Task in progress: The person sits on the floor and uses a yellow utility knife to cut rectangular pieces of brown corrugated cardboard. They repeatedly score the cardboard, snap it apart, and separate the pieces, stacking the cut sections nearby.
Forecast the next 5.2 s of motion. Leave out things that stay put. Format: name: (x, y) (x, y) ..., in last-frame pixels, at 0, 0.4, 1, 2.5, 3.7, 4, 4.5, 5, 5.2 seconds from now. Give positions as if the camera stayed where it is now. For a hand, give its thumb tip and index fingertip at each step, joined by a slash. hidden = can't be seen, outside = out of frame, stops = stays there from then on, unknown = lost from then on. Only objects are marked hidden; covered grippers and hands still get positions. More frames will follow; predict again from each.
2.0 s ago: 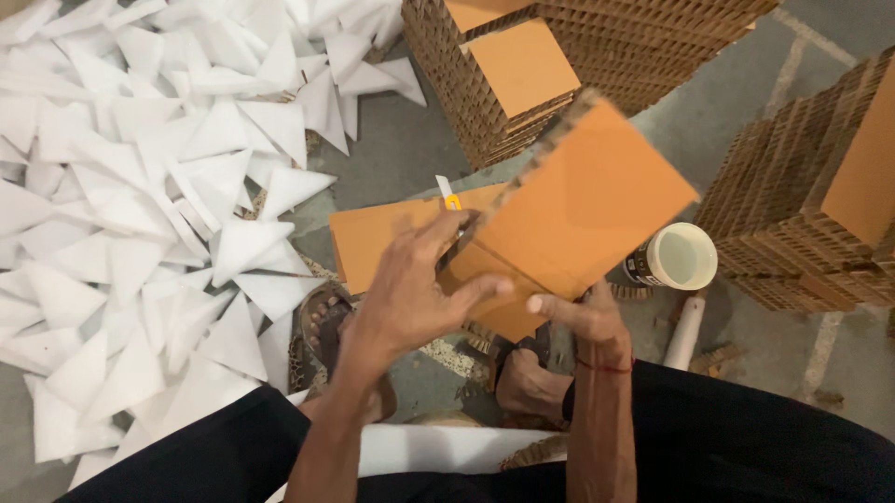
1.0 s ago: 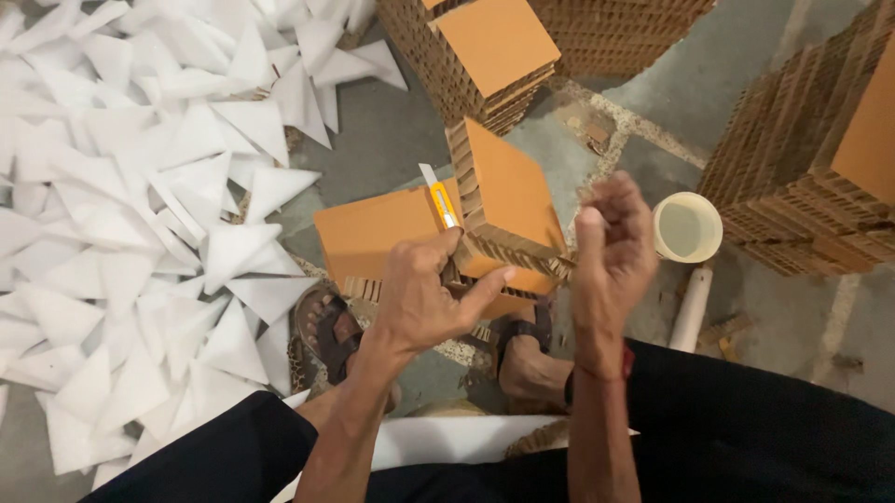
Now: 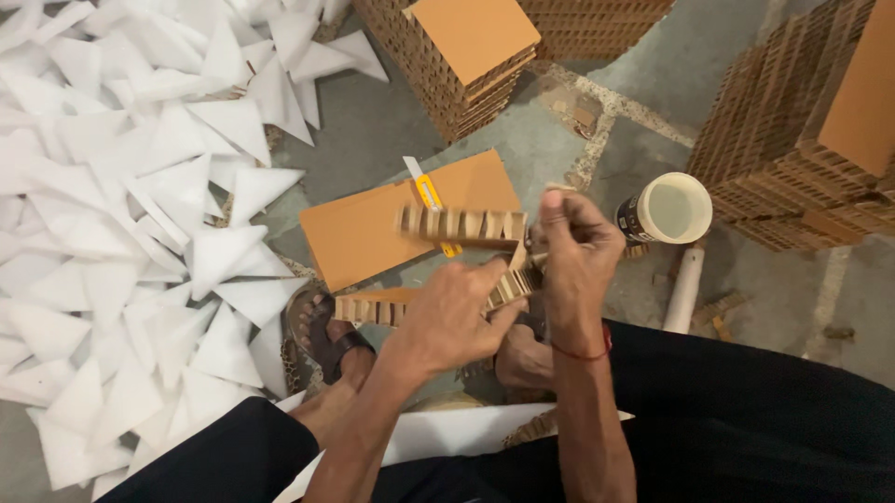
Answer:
brown honeycomb cardboard piece: (482, 251) (476, 225) (491, 178) (555, 199) (515, 16) (517, 14) (505, 9) (532, 52) (532, 52)
yellow utility knife: (431, 200) (431, 200) (431, 200) (431, 200) (431, 200) (431, 200) (431, 200) (431, 200) (384, 206)
left hand: (522, 305)/(503, 284) (506, 290)/(490, 271) (482, 281)/(456, 194) (445, 294)/(419, 229) unknown
right hand: (549, 197)/(536, 209) (528, 222)/(528, 213) (585, 217)/(585, 200) (568, 230)/(590, 207) (541, 27)/(539, 32) (540, 26)/(538, 27) (524, 17)/(520, 33) (466, 212)/(489, 186) (476, 238)/(484, 218)

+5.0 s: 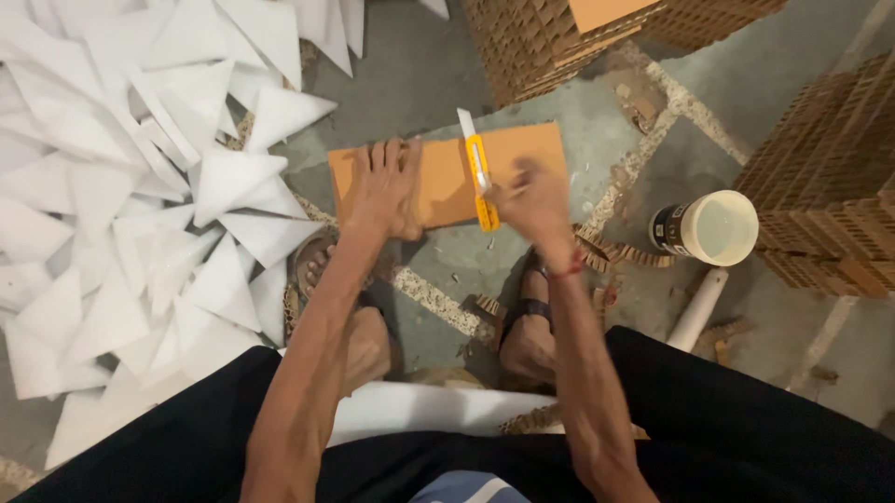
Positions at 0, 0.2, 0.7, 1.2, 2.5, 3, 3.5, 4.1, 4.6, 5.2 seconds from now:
brown honeycomb cardboard piece: (447, 179) (438, 186) (436, 179) (458, 186) (430, 169) (425, 163) (397, 152) (377, 140) (385, 142) (385, 139)
yellow utility knife: (480, 176) (480, 181) (597, 186) (589, 186) (590, 163) (591, 171) (408, 161) (363, 139) (367, 141) (370, 138)
left hand: (406, 231)/(411, 138) (408, 236)/(412, 140) (410, 233)/(415, 137) (384, 248)/(396, 140) (412, 241)/(402, 136) (407, 229)/(405, 140) (411, 230)/(413, 161) (417, 224)/(416, 160) stops
right hand: (492, 183)/(520, 160) (491, 211)/(503, 191) (567, 196)/(570, 202) (570, 188)/(570, 179) (573, 179)/(580, 167) (575, 182)/(599, 163) (450, 193)/(460, 167) (434, 182)/(442, 158) stops

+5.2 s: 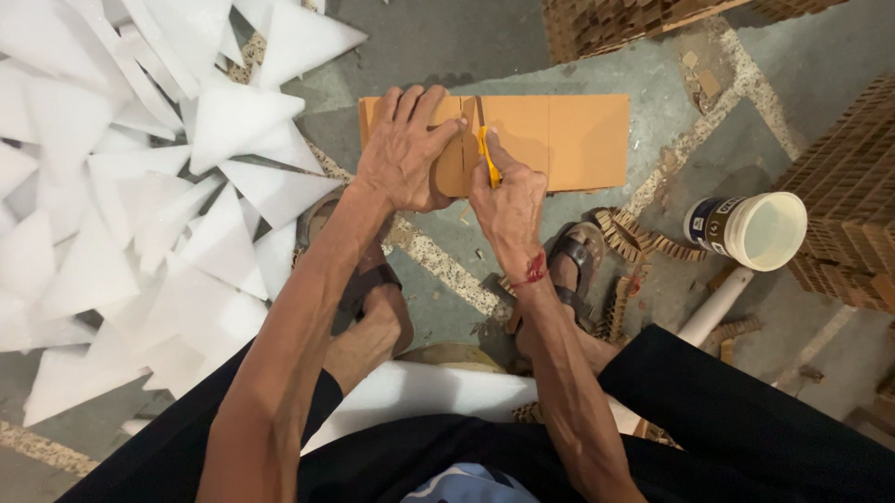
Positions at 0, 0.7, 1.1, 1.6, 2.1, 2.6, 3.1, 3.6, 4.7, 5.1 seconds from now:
brown honeycomb cardboard piece: (496, 144) (494, 147) (495, 145) (501, 148) (498, 149) (497, 146) (499, 134) (493, 138) (489, 136) (533, 171)
yellow utility knife: (487, 147) (480, 125) (483, 135) (490, 178) (491, 207) (491, 227) (533, 167) (484, 133) (479, 233) (524, 244)
left hand: (447, 198)/(460, 122) (443, 201)/(460, 121) (443, 198)/(461, 122) (432, 188)/(463, 126) (441, 203)/(463, 129) (444, 202)/(463, 124) (446, 188)/(465, 115) (448, 197)/(458, 118) (446, 204)/(446, 115) (477, 230)/(493, 137)
right hand: (483, 159)/(490, 129) (480, 137)/(482, 110) (482, 147)/(485, 116) (489, 191)/(490, 159) (490, 219)/(491, 190) (490, 239)/(493, 212) (526, 184)/(543, 151) (481, 142)/(488, 112) (476, 245)/(487, 219) (541, 209)/(534, 215)

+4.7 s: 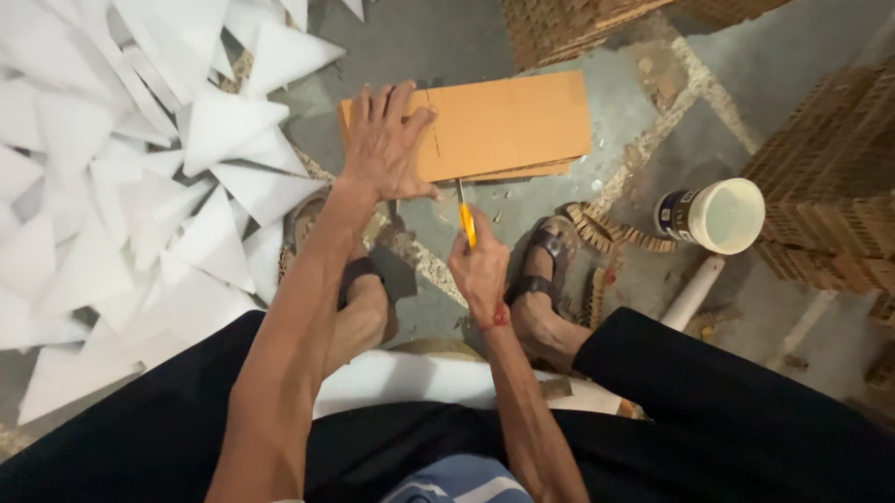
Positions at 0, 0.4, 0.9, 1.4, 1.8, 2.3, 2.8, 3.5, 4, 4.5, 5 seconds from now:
brown honeycomb cardboard piece: (468, 130) (506, 154) (518, 172) (521, 160) (515, 179) (524, 173) (536, 167) (514, 191) (593, 224) (615, 173) (680, 176)
yellow utility knife: (466, 221) (508, 230) (535, 242) (587, 217) (567, 230) (582, 231) (613, 235) (597, 235) (554, 260) (603, 233) (642, 251)
left hand: (433, 195)/(428, 112) (461, 213)/(466, 123) (511, 189)/(471, 156) (541, 189)/(475, 173) (519, 251)/(509, 208) (533, 259)/(516, 239) (544, 251)/(531, 222) (551, 284)/(556, 265) (584, 288)/(589, 262) (521, 256)/(545, 196) (517, 195)/(498, 144)
right hand: (464, 232)/(472, 208) (522, 195)/(516, 203) (562, 197)/(544, 197) (552, 194)/(552, 199) (529, 215)/(547, 201) (557, 205)/(560, 202) (584, 218)/(589, 198) (586, 203)/(586, 196) (608, 229)/(555, 205) (622, 205)/(613, 196) (676, 226)/(667, 221)

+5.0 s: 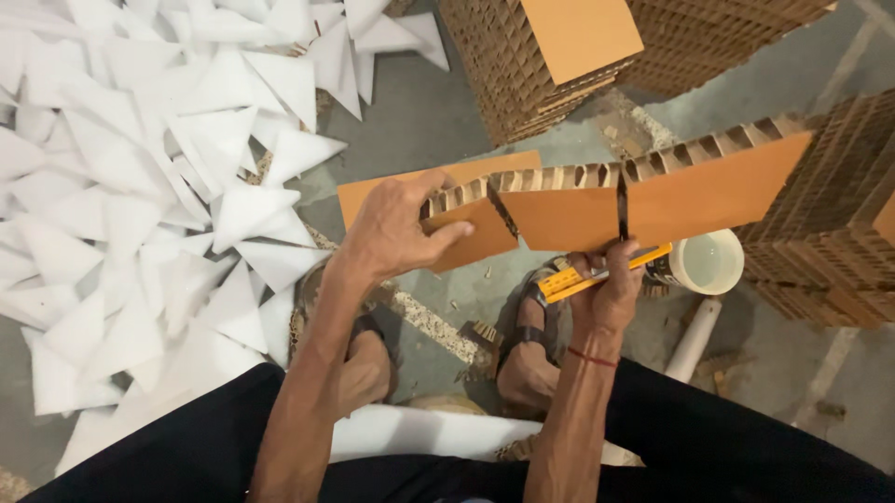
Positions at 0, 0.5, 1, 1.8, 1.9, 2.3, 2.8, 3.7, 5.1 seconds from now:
brown honeycomb cardboard piece: (608, 200) (604, 238) (612, 241) (478, 193) (468, 193) (448, 184) (445, 179) (445, 179) (463, 186)
yellow utility knife: (601, 271) (552, 278) (551, 283) (494, 261) (488, 260) (502, 215) (479, 179) (475, 180) (500, 203)
left hand: (469, 227)/(450, 190) (469, 213)/(461, 174) (481, 221)/(476, 174) (401, 195)/(400, 173) (390, 188)/(388, 175) (383, 158)/(351, 155) (390, 172)/(356, 152) (398, 171)/(366, 157) (449, 231)/(445, 156)
right hand: (626, 245)/(619, 243) (583, 258)/(583, 254) (589, 272)/(594, 275) (497, 223)/(500, 229) (486, 228)/(491, 230) (480, 204)/(487, 193) (456, 184)/(456, 170) (455, 186)/(455, 172) (490, 211)/(492, 197)

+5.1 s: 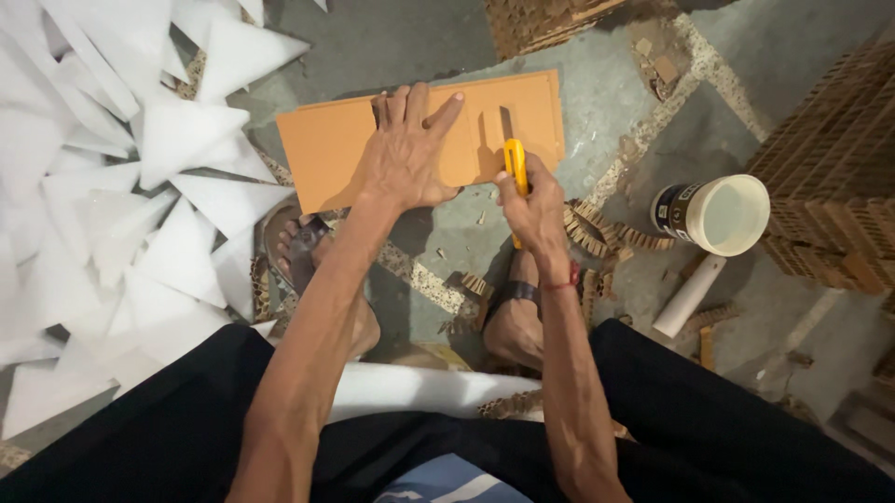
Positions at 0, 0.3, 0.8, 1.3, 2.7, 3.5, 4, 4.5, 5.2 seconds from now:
yellow utility knife: (515, 163) (486, 156) (467, 138) (462, 140) (464, 142) (465, 134) (461, 120) (465, 140) (468, 179)
left hand: (450, 192)/(453, 96) (450, 210)/(433, 86) (434, 176)/(438, 94) (429, 171)/(437, 94) (439, 178)/(442, 97) (425, 163)/(444, 98) (453, 189)/(441, 91) (429, 156)/(438, 90) (451, 186)/(440, 100)
right hand: (503, 173)/(506, 154) (480, 173)/(487, 142) (464, 154)/(470, 124) (462, 154)/(465, 125) (461, 157)/(468, 127) (464, 156)/(467, 123) (460, 124)/(461, 97) (462, 150)/(463, 118) (464, 190)/(470, 162)

